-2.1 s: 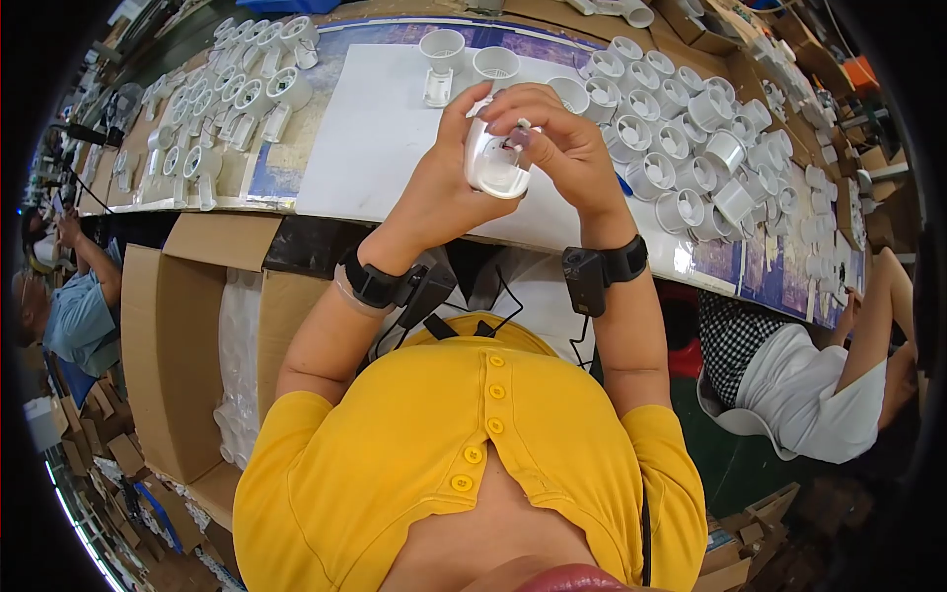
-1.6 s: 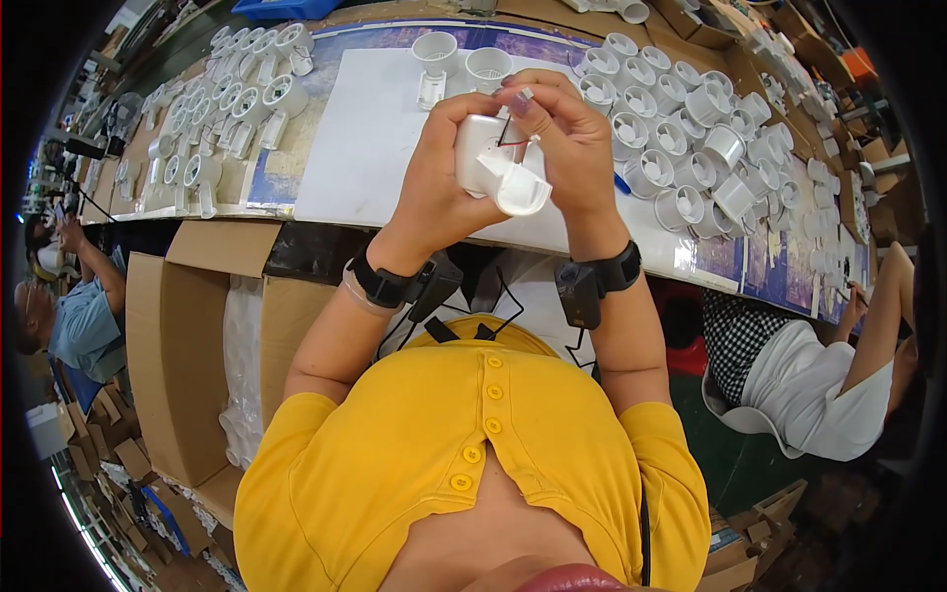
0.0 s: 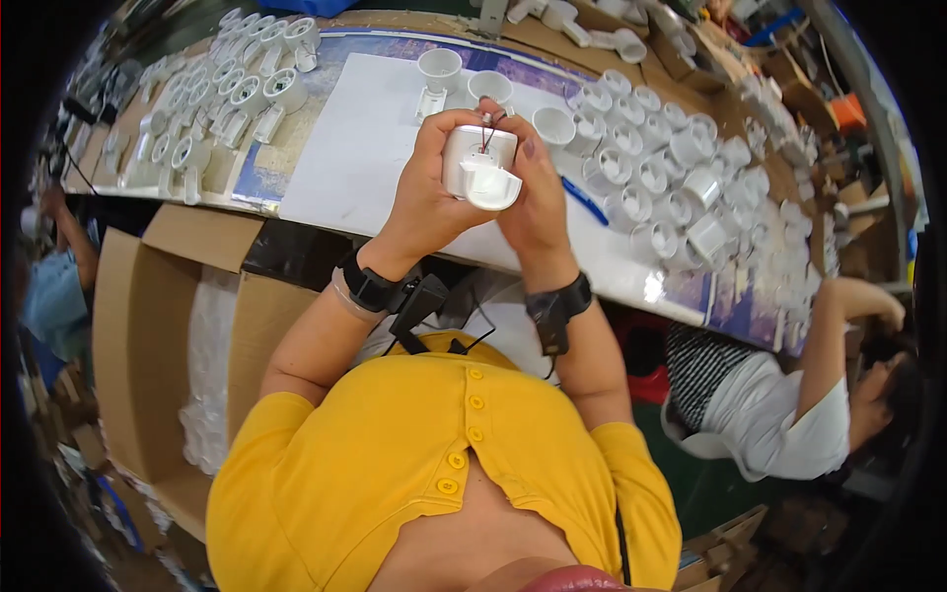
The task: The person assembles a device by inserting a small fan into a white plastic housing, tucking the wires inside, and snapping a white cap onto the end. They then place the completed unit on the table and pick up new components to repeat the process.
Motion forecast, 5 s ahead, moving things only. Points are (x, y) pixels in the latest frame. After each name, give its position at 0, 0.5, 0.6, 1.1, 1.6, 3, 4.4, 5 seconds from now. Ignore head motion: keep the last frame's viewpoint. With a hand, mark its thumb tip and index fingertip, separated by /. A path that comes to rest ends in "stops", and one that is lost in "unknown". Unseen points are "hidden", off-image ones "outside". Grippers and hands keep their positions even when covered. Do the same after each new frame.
white plastic housing with fan fitted: (481, 163) (488, 163) (488, 163) (463, 141) (463, 129) (460, 147) (442, 148) (448, 168)
left hand: (509, 197)/(482, 120) (459, 139)/(476, 116) (458, 141)/(474, 120) (436, 117)/(459, 101) (456, 152)/(453, 101) (414, 123)/(458, 103) (491, 161)/(469, 103) (436, 260)/(446, 134)
right hand: (511, 141)/(488, 126) (518, 143)/(506, 121) (519, 144)/(507, 122) (507, 142)/(500, 97) (473, 169)/(509, 101) (460, 170)/(493, 97) (503, 142)/(495, 109) (476, 176)/(482, 115)

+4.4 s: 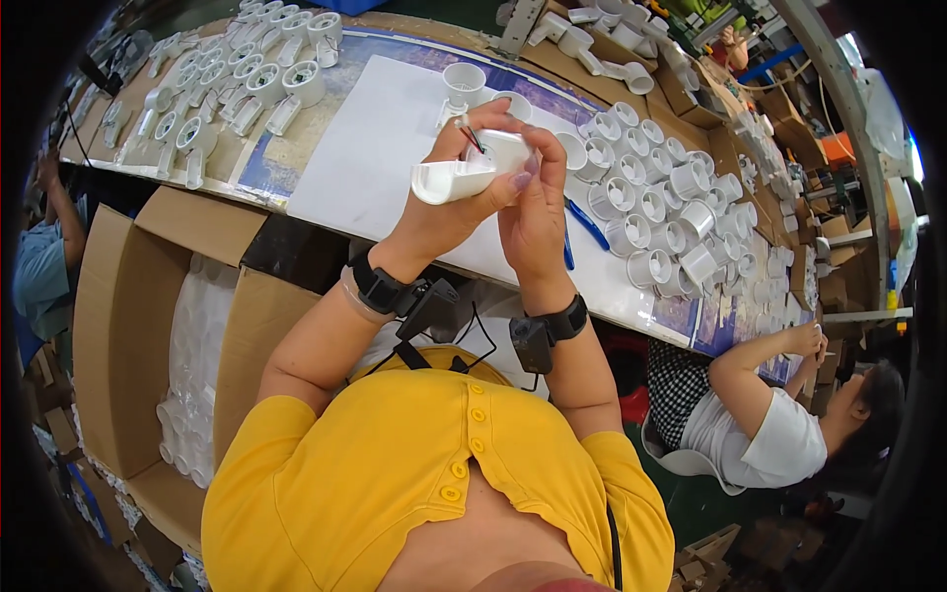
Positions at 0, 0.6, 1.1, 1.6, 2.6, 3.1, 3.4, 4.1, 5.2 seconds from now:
white plastic housing with fan fitted: (481, 163) (487, 184) (246, 58) (146, 142) (164, 118) stops
small white fan insert with wires: (613, 198) (613, 198) (613, 198) (613, 198) (613, 198) (612, 191) (619, 186) (564, 176) (624, 218)
blue-handled cutting pliers: (579, 226) hidden hidden (532, 200) (579, 216) (591, 233) stops
left hand: (519, 181)/(504, 122) (463, 272)/(474, 149) (244, 97)/(245, 74) (140, 163)/(142, 152) (499, 171)/(509, 127) (536, 184)/(541, 128) (518, 191)/(519, 134) (552, 184)/(563, 134) (534, 182)/(512, 120)
right hand: (531, 163)/(526, 131) (501, 193)/(514, 135) (522, 174)/(503, 142) (571, 202)/(554, 197) (560, 244)/(574, 226) (601, 198)/(626, 181) (597, 195)/(628, 173) (565, 217)/(595, 181) (644, 216)/(625, 185)

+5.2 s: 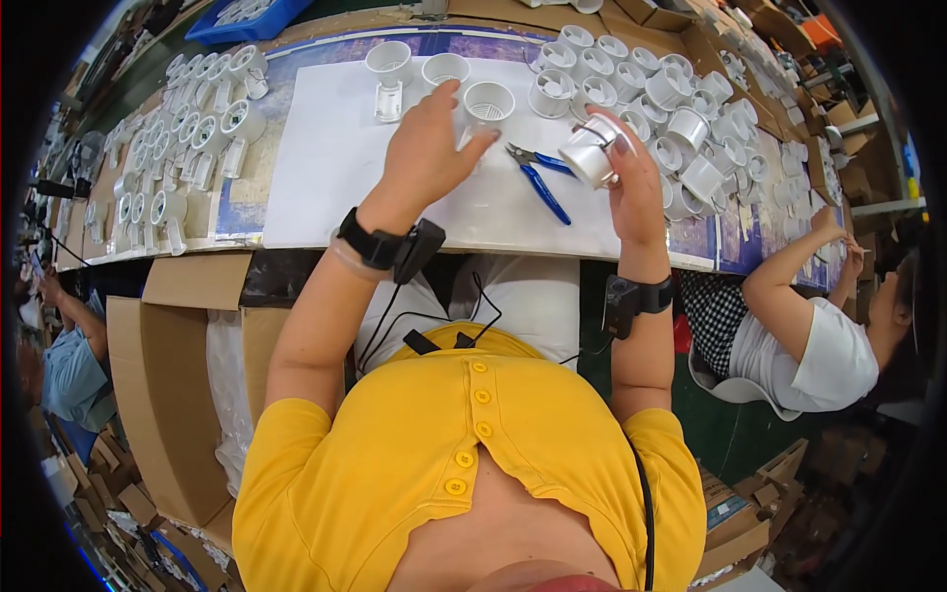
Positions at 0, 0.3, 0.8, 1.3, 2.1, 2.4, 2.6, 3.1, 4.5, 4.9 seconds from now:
white plastic housing with grille and handle: (487, 110) (496, 106) (460, 99) (421, 94) (399, 113) (412, 110) (412, 107) (413, 103) (425, 109) (429, 113)
small white fan insert with wires: (593, 149) (592, 154) (538, 150) (495, 153) (495, 164) (485, 163) (487, 159) (482, 167) (477, 175) (480, 183)
left hand: (490, 138)/(447, 82) (494, 146)/(464, 91) (477, 144)/(458, 92) (451, 137)/(425, 89) (429, 142)/(409, 102) (410, 140)/(401, 97) (407, 140)/(396, 94) (404, 139)/(383, 85) (408, 139)/(399, 81) (408, 143)/(403, 86)
right hand: (614, 141)/(588, 112) (609, 145)/(589, 116) (545, 134)/(530, 97) (496, 136)/(480, 110) (485, 153)/(478, 141) (470, 152)/(461, 141) (472, 150)/(463, 138) (466, 146)/(446, 118) (463, 146)/(436, 130) (463, 152)/(432, 140)

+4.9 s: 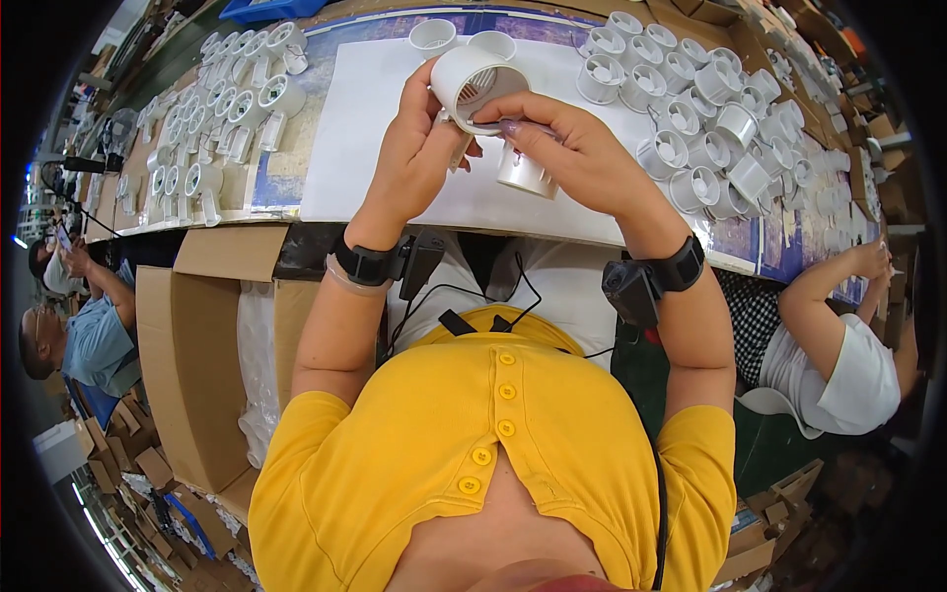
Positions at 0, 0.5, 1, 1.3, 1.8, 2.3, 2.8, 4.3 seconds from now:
white plastic housing with grille and handle: (476, 90) (477, 93) (478, 88) (477, 91) (460, 77) (455, 83) (464, 96) (461, 82)
small white fan insert with wires: (528, 164) (531, 158) (524, 159) (519, 160) (520, 129) (515, 146) (514, 156) (518, 140)
left hand: (455, 120)/(449, 62) (461, 120)/(467, 70) (471, 126)/(453, 53) (473, 130)/(453, 60) (457, 110)/(448, 51) (454, 122)/(433, 50) (461, 138)/(432, 54) (453, 115)/(446, 55)
right hand: (511, 132)/(479, 118) (521, 136)/(488, 114) (514, 135)/(489, 111) (510, 140)/(480, 107) (505, 150)/(484, 122) (503, 130)/(499, 110) (514, 137)/(493, 119) (520, 117)/(528, 73)

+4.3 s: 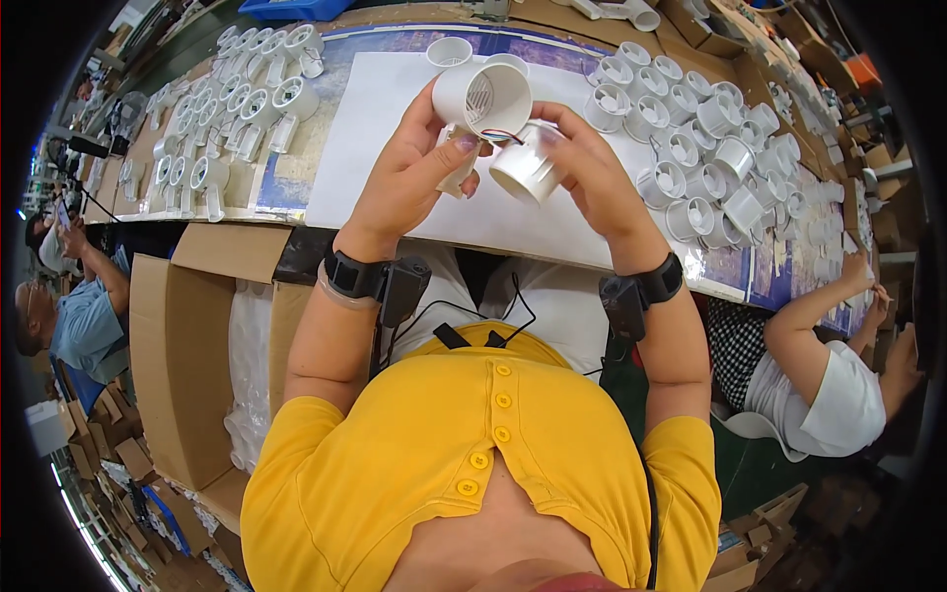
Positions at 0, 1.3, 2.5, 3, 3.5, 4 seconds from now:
white plastic housing with grille and handle: (479, 104) (508, 147) (516, 148) (534, 171) (513, 177) (500, 163)
small white fan insert with wires: (528, 164) (541, 126) (542, 129) (564, 140) (532, 132) (499, 126)
left hand: (469, 135)/(466, 75) (513, 174)/(494, 137) (485, 168)/(484, 147) (465, 150)/(480, 132) (482, 121)/(513, 116) (475, 125)/(486, 98)
right hand: (532, 142)/(543, 100) (539, 168)/(507, 96) (544, 166)/(503, 109) (556, 190)/(514, 127) (530, 141)/(482, 119) (545, 153)/(516, 118)

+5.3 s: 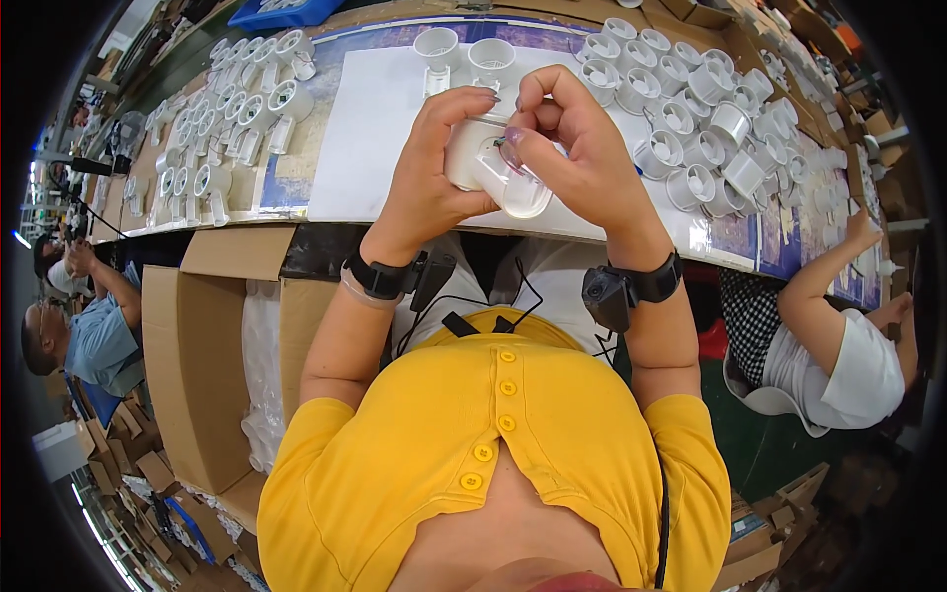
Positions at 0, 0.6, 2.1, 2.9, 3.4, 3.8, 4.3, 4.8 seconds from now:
left hand: (515, 193)/(490, 101) (507, 190)/(485, 119) (516, 179)/(478, 109) (522, 195)/(492, 117) (528, 198)/(489, 121) (518, 195)/(479, 113) (532, 193)/(470, 88) (533, 190)/(484, 94)
right hand: (513, 139)/(519, 112) (533, 137)/(527, 127) (500, 122)/(496, 108) (493, 124)/(476, 116) (501, 123)/(481, 131) (510, 105)/(487, 118) (511, 117)/(473, 134) (513, 122)/(478, 127)

